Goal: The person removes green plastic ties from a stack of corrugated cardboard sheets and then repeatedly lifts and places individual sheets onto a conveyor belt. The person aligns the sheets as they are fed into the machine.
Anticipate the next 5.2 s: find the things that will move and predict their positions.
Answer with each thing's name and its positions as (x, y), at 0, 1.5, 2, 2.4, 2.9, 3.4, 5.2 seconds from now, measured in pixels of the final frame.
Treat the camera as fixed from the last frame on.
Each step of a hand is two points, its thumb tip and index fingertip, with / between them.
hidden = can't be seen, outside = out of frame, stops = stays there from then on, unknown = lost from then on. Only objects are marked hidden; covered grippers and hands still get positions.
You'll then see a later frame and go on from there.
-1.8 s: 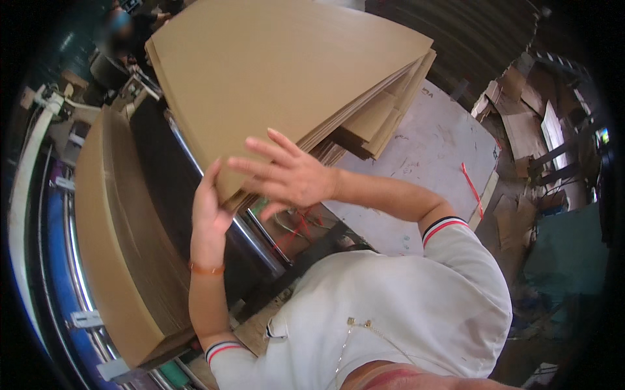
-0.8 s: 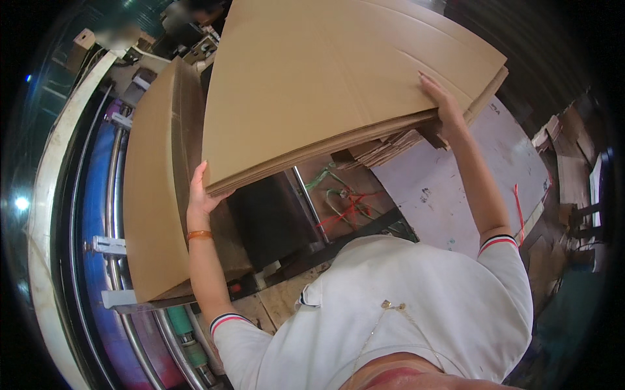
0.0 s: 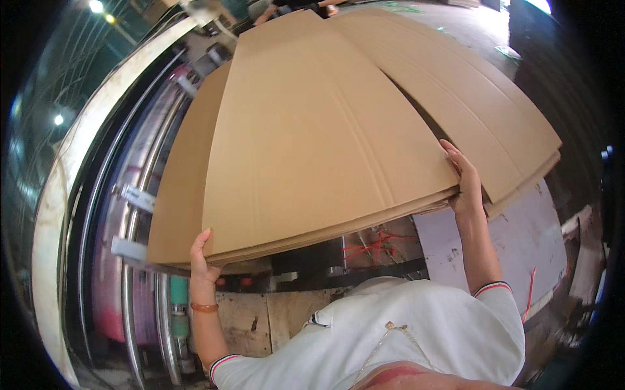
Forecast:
bundle of brown cardboard sheets: (308, 151) (191, 170) stops
bundle of brown cardboard sheets: (474, 107) (474, 107) (474, 107) (474, 107) (474, 107) (474, 107) (352, 142)
left hand: (204, 230)/(219, 226) (203, 329)/(203, 322) (235, 273)/(236, 267) (352, 238)/(355, 229) (437, 252)/(444, 242) (451, 244)/(455, 240) (280, 223)/(295, 224)
right hand: (452, 149)/(441, 141) (207, 246)/(203, 214) (280, 255)/(271, 231) (483, 226)/(508, 215) (523, 207)/(529, 209) (530, 200)/(516, 197) (449, 206)/(434, 147)

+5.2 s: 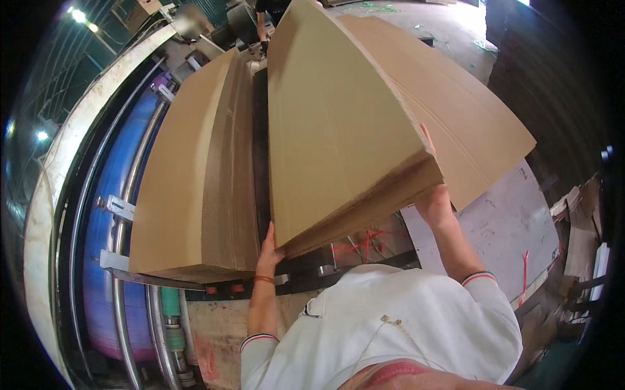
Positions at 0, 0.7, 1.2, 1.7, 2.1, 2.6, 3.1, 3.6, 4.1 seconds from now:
bundle of brown cardboard sheets: (337, 136) (233, 144) (214, 164) (210, 170) (204, 158) (188, 191) (168, 185) (178, 174) (178, 174)
left hand: (269, 221)/(284, 221) (241, 242)/(212, 230) (230, 224)/(201, 252) (215, 222)/(197, 241) (180, 216)/(185, 227) (211, 274)/(204, 275) (209, 295)/(204, 290) (231, 274)/(223, 261) (389, 171)/(383, 166)
right hand: (439, 185)/(420, 131) (222, 231)/(216, 144) (294, 240)/(290, 221) (315, 215)/(314, 210) (312, 186)/(311, 161) (244, 210)/(248, 175) (198, 250)/(192, 216) (290, 246)/(279, 220) (497, 186)/(496, 184)

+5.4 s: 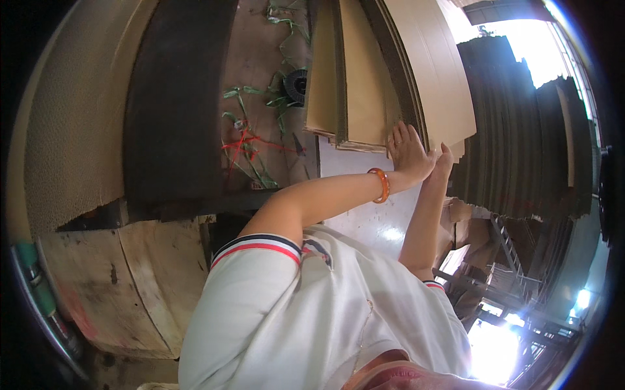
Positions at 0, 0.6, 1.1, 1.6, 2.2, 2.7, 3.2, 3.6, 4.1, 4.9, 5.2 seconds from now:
bundle of brown cardboard sheets: (430, 68) (432, 77) (349, 15) outside outside hidden hidden hidden hidden hidden hidden
left hand: (435, 151)/(406, 124) (410, 126)/(376, 115) (242, 89)/(232, 88) (144, 129)/(137, 102) unknown
right hand: (443, 141)/(430, 136) (441, 161)/(424, 150) (367, 160)/(332, 148) (402, 150)/(370, 123) (400, 221)/(259, 161) (67, 249)/(49, 196) unknown

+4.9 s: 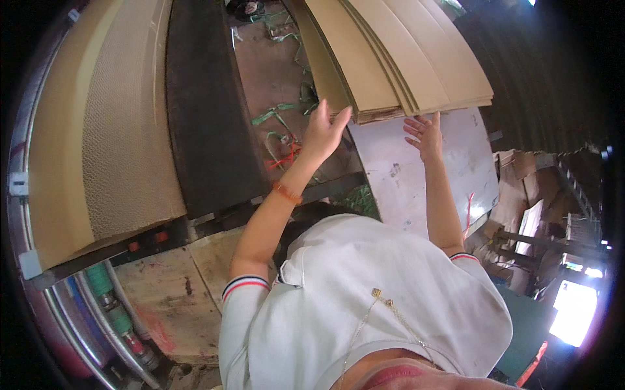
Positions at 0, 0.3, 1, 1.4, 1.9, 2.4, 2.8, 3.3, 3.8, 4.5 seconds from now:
bundle of brown cardboard sheets: (425, 54) (425, 54) (381, 42) (367, 17) (291, 42) (279, 15) (144, 24) (106, 72) (69, 90) (52, 134)
left hand: (348, 110)/(331, 101) (395, 100)/(348, 87) (390, 95)/(356, 95) (350, 78)/(347, 81) (176, 169)/(174, 160) (187, 169)/(195, 169) (175, 185)/(152, 173) (142, 188)/(148, 185) (65, 209)/(72, 181) (158, 250)/(152, 237)
right hand: (434, 111)/(412, 117) (433, 104)/(413, 114) (405, 101)/(391, 110) (374, 94)/(348, 99) (384, 149)/(375, 139) (311, 143)/(326, 91) (161, 198)/(149, 94) (248, 186)/(238, 162) (184, 131)/(179, 68) (116, 232)/(97, 177)

